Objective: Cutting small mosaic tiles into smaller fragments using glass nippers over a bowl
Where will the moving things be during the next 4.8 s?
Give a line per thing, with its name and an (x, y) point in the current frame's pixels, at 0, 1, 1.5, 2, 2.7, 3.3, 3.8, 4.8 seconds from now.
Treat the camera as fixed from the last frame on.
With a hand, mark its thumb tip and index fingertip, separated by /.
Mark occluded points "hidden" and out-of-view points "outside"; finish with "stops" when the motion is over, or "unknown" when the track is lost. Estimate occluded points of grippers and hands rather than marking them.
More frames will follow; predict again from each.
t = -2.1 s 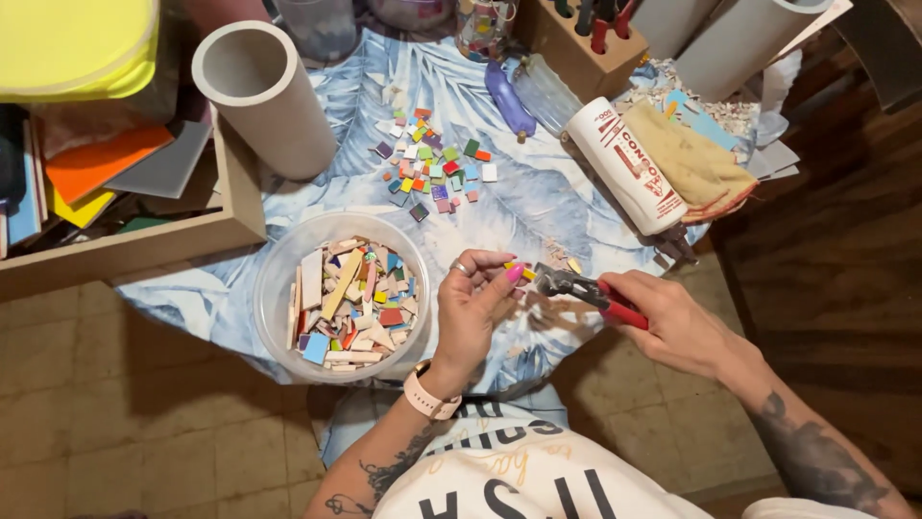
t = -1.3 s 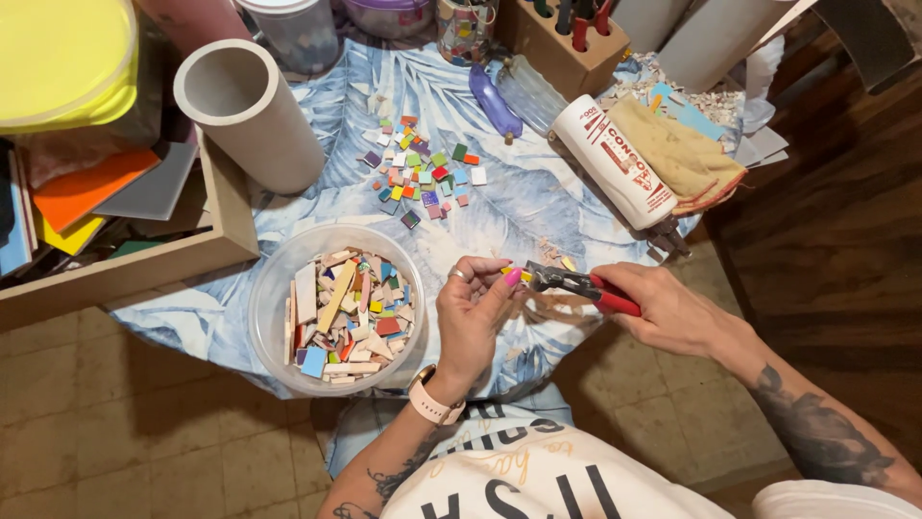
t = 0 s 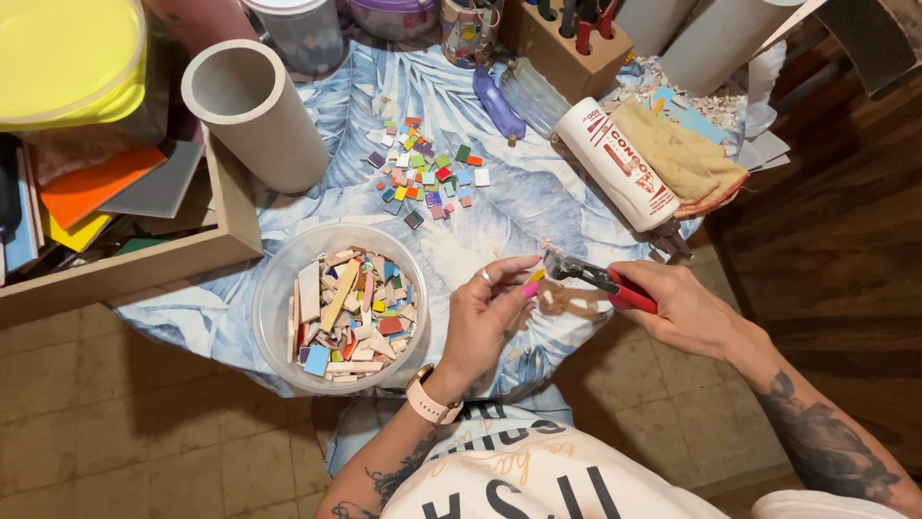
red-handled tile nippers: (599, 280) (579, 255) (607, 242) (603, 245) (596, 263) (589, 284) stops
narrow yellow tile piece: (537, 275) (555, 299) (542, 276) (552, 283) (538, 283) (531, 283) stops
left hand: (532, 279)/(529, 252) (545, 297)/(538, 280) (550, 282)/(554, 278) (539, 277)/(538, 280) (526, 275)/(527, 291) (521, 273)/(521, 294) stops
right hand: (622, 308)/(602, 272) (555, 297)/(575, 297) (556, 288)/(566, 265) (559, 289)/(572, 267) (606, 294)/(596, 259) (615, 313)/(593, 275) (613, 318)/(590, 283) (611, 310)/(591, 283)

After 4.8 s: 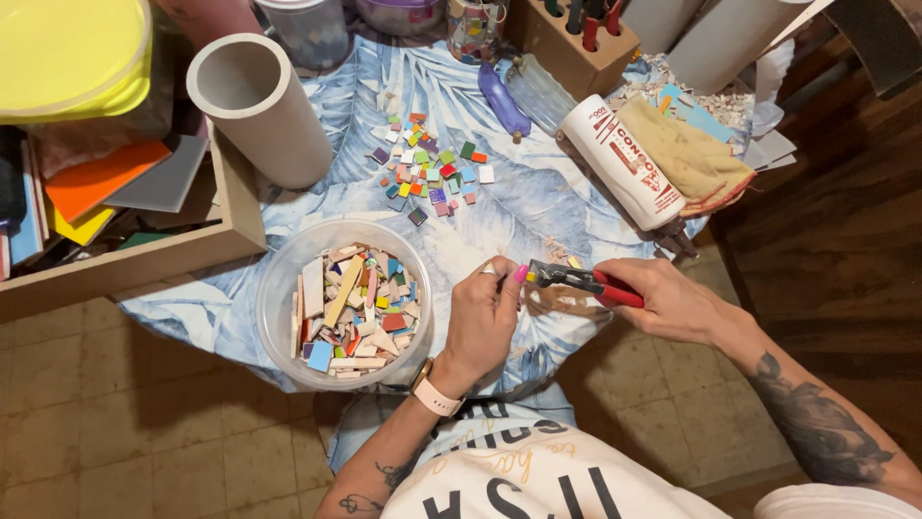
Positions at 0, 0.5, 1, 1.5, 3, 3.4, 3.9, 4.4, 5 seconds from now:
red-handled tile nippers: (585, 281) (583, 279) (590, 262) (588, 263) (593, 289) stops
narrow yellow tile piece: (532, 275) (530, 274) (525, 276) (548, 308) (539, 281) stops
left hand: (520, 268)/(523, 289) (519, 268)/(523, 287) (514, 268)/(520, 288) (544, 289)/(543, 312) (530, 274)/(529, 303) (532, 274)/(528, 298) (528, 275)/(527, 301) (530, 276)/(524, 303) (519, 274)/(525, 299)
right hand: (614, 309)/(594, 282) (612, 309)/(595, 286) (620, 289)/(602, 266) (550, 317)/(557, 280) (616, 313)/(596, 280) stops

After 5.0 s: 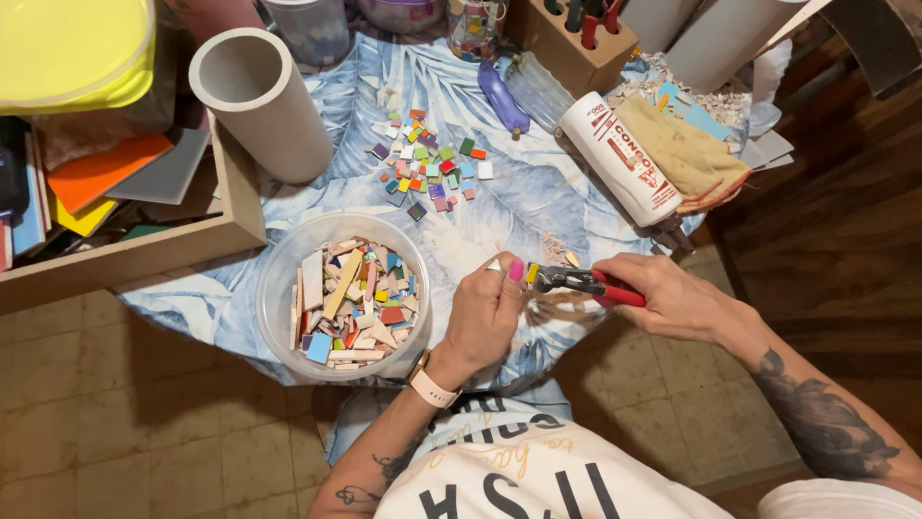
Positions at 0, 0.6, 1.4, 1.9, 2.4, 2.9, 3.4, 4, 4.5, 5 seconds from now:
red-handled tile nippers: (586, 283) (588, 285) (589, 288) (589, 287) (598, 257) (597, 263) (588, 272) (591, 248) (587, 243) (587, 254)
narrow yellow tile piece: (532, 272) (533, 277) (535, 279) (535, 278) (530, 279) (525, 277) (529, 285) (531, 280) (528, 287) (528, 293)
left hand: (518, 267)/(523, 292) (526, 271)/(522, 296) (528, 272)/(523, 298) (524, 272)/(523, 298) (523, 274)/(528, 299) (520, 282)/(521, 297) (524, 291)/(531, 305) (530, 287)/(530, 309) (516, 275)/(520, 309) (512, 275)/(511, 317)
right hand: (610, 307)/(590, 278) (608, 309)/(588, 279) (613, 312)/(592, 285) (613, 311)/(600, 290) (564, 302)/(568, 267) (535, 296)/(549, 267) (529, 295)/(553, 270) (543, 281)/(555, 258) (542, 287)/(551, 261) (530, 303)/(549, 269)

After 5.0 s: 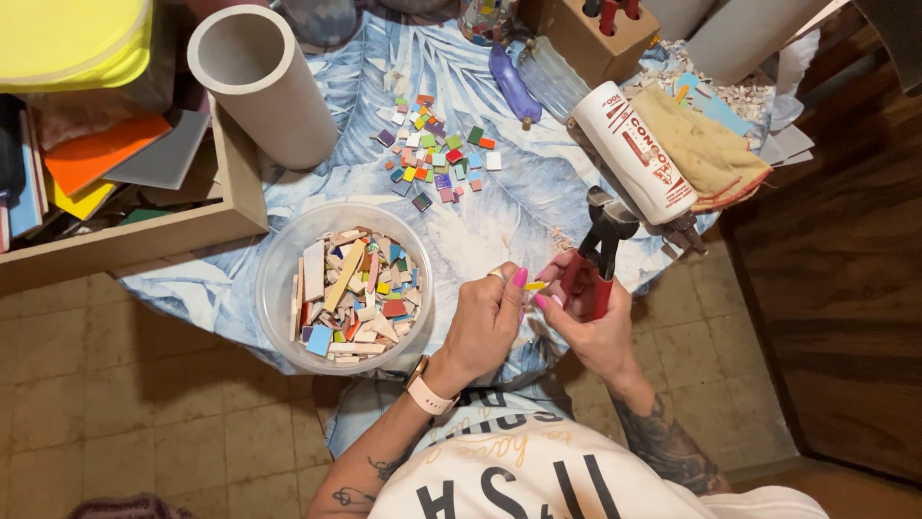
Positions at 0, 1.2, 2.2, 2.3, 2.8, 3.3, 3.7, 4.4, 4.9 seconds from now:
red-handled tile nippers: (599, 248) (476, 132) (634, 187) (634, 189) (647, 184) (641, 186) (640, 180) (635, 182) (631, 181)
narrow yellow tile piece: (536, 287) (486, 192) stops
small yellow square tile: (383, 288) (383, 288) (383, 288) (383, 288) (384, 274) (385, 259) (386, 244) hidden hidden
left hand: (520, 268)/(517, 311) (498, 347)/(478, 364) (347, 267)/(343, 263) (356, 263)/(347, 270) (366, 278)/(364, 279) (360, 231)/(355, 238) (364, 240)/(383, 230) (426, 185)/(435, 186) (428, 187)/(442, 202)
right hand: (537, 297)/(558, 263) (484, 185)/(486, 165) (579, 209)/(591, 203) (580, 208)/(592, 201) (585, 208)/(599, 199) (582, 210)/(594, 200) (582, 210)/(593, 197) (579, 213)/(591, 199) (573, 209)/(587, 198)

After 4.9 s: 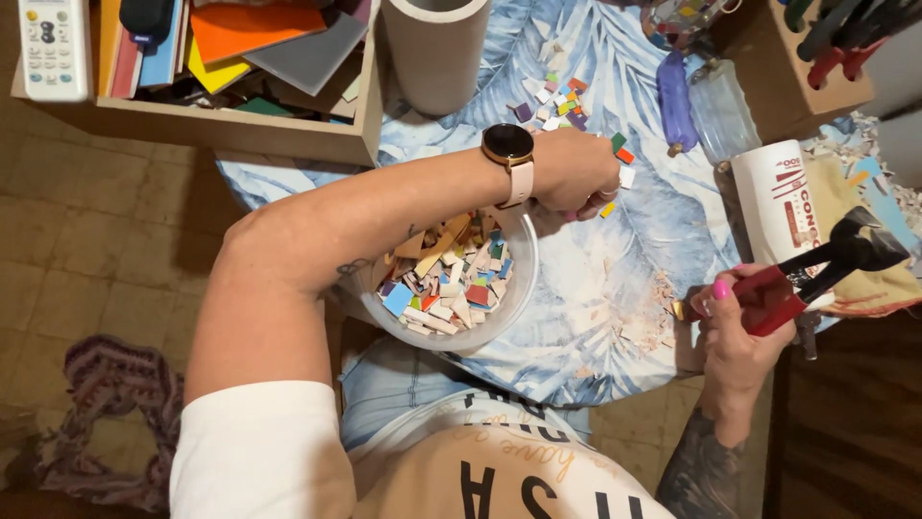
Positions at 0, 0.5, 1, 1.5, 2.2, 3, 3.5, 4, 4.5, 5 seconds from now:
red-handled tile nippers: (807, 278) (795, 275) (781, 267) (778, 272) (772, 268) (751, 265) (739, 267) (748, 262) stops
left hand: (561, 191)/(570, 213) (486, 240)/(485, 233) (467, 285)/(451, 287) (468, 282)/(455, 280) (477, 268)/(491, 255) (415, 286)/(426, 279) (432, 291)/(439, 280) (455, 233)/(459, 199) (436, 301)/(425, 286) (444, 288)/(440, 292)
right hand: (721, 279)/(739, 272) (715, 277)/(732, 270) (700, 274)/(719, 267) (700, 274)/(721, 265) (696, 273)/(714, 265) (678, 277)/(701, 263) stops

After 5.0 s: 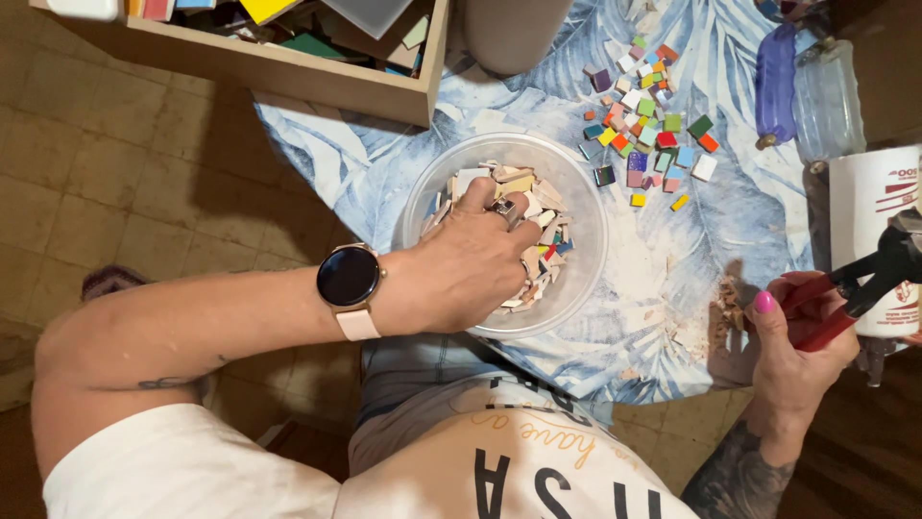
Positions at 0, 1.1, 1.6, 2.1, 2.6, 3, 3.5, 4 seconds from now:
light blue rectangular tile: hidden hidden (547, 268) (553, 226) (544, 205) (525, 182) stops
left hand: (500, 279)/(494, 282) (477, 276)/(472, 280) (568, 253)/(556, 234) (529, 239)/(567, 210) (529, 210)/(557, 185) (473, 271)/(480, 287) (488, 257)/(462, 266) (542, 243)/(532, 223)

